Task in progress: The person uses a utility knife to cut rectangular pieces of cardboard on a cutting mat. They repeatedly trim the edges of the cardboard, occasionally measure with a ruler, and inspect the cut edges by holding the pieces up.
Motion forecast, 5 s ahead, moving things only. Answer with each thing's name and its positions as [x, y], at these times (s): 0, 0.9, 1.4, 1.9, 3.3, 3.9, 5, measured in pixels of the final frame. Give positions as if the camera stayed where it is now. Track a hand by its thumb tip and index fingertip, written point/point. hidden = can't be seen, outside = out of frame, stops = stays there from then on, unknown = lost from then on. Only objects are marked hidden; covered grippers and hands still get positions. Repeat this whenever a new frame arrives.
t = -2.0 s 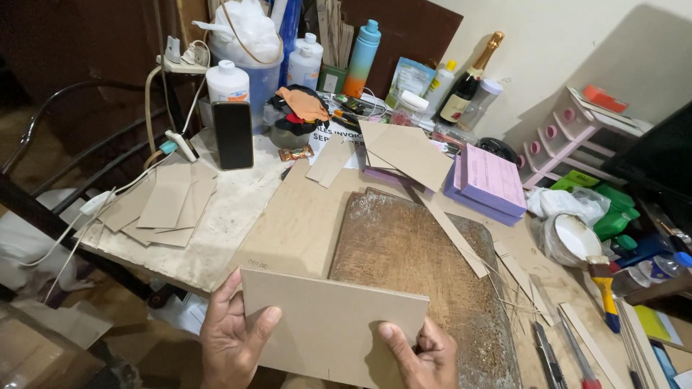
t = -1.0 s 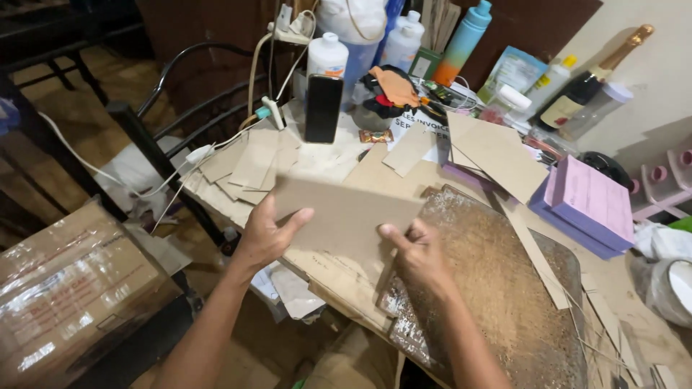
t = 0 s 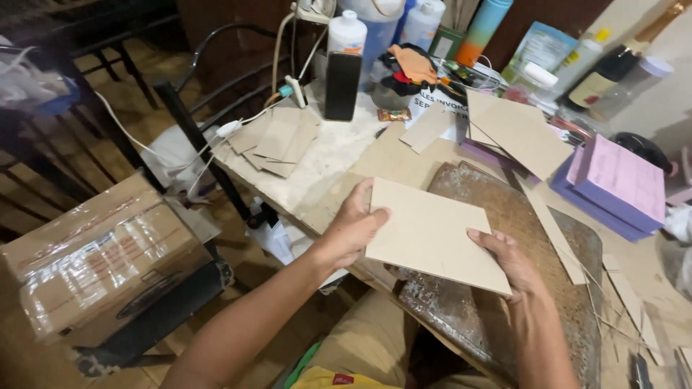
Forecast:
stack of rectangular cardboard sheets: [432, 234] [429, 242] [440, 281] [455, 259] [477, 254] [461, 262] [488, 255]
black and silver utility knife: [641, 373] [641, 373] [641, 373] [641, 373] [544, 273] [530, 257] [592, 317]
left hand: [388, 210]/[373, 178] [396, 217]/[383, 189] [459, 239]/[474, 226] [483, 231]/[491, 221] [503, 294]/[513, 232] [480, 323]/[505, 237] [506, 299]/[519, 232]
right hand: [469, 238]/[468, 239] [470, 240]/[482, 244] [429, 353]/[422, 338] [551, 383]/[524, 362] [534, 291]/[549, 269] [523, 270]/[533, 253] [582, 337]/[590, 325]

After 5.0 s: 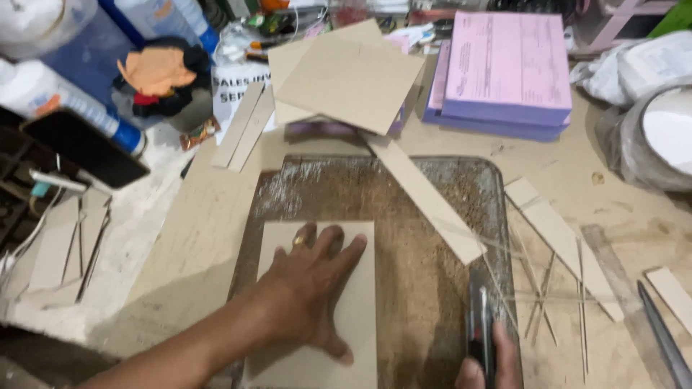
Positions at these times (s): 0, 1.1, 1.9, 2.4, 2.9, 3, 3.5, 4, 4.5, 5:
stack of rectangular cardboard sheets: [314, 305] [320, 297] [301, 301] [315, 297] [313, 296] [317, 297] [320, 293] [320, 296] [290, 303] [297, 305]
black and silver utility knife: [480, 324] [481, 340] [496, 333] [486, 304] [479, 280] [441, 261] [399, 230] [378, 229] [354, 235] [357, 235]
left hand: [347, 365]/[362, 237] [337, 327]/[358, 240] [278, 321]/[305, 259] [336, 349]/[330, 250] [340, 327]/[333, 247] [350, 328]/[333, 248] [352, 328]/[335, 244] [351, 329]/[333, 246] [255, 345]/[279, 293] [258, 360]/[292, 267]
right hand: [474, 359]/[495, 321] [481, 362]/[508, 329] [494, 353]/[527, 316] unknown

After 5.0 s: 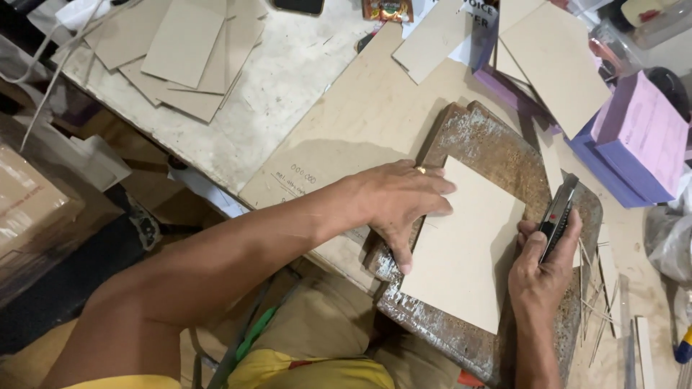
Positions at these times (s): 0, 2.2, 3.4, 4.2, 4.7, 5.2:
stack of rectangular cardboard sheets: [465, 244] [499, 253] [492, 247] stops
black and silver utility knife: [557, 216] [578, 347] [531, 244] [531, 244] [517, 313] [442, 364]
left hand: [404, 273]/[450, 207] [525, 315]/[544, 214] [529, 309]/[535, 205] [522, 307]/[532, 206] [517, 309]/[534, 207] [516, 311]/[534, 207]
right hand: [541, 232]/[575, 207] [574, 373]/[580, 360] [524, 265]/[543, 235] [531, 260]/[540, 230] [512, 343]/[523, 308] outside/[456, 366]

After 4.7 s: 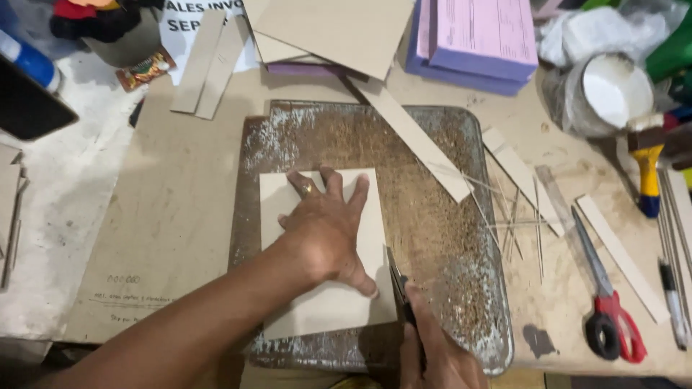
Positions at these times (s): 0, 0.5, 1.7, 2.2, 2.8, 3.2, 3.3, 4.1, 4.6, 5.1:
black and silver utility knife: [401, 292] [405, 357] [389, 211] [388, 212] [394, 254] [417, 245] [405, 232] [392, 211] stops
right hand: [406, 327]/[407, 282] outside/[424, 350] [394, 237]/[403, 193] [390, 234]/[397, 192] [395, 286]/[403, 241] [418, 273]/[426, 229] [408, 260]/[415, 218] [395, 231]/[401, 190] [392, 229]/[398, 187] [397, 227]/[397, 196]

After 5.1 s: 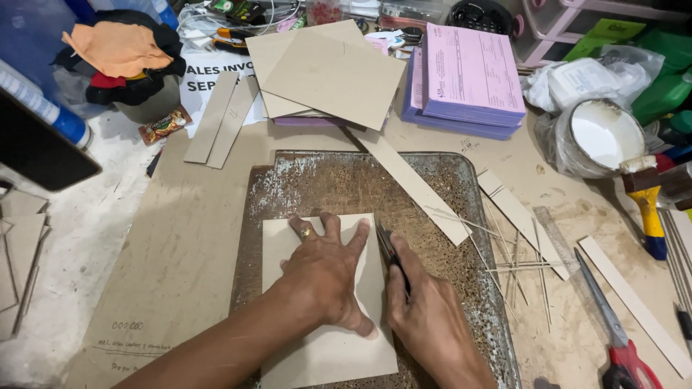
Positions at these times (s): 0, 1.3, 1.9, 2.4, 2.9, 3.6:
black and silver utility knife: [390, 254] [405, 346] [419, 334] [434, 322] [386, 250] [388, 256]
right hand: [395, 270]/[396, 238] [419, 346]/[389, 347] unknown

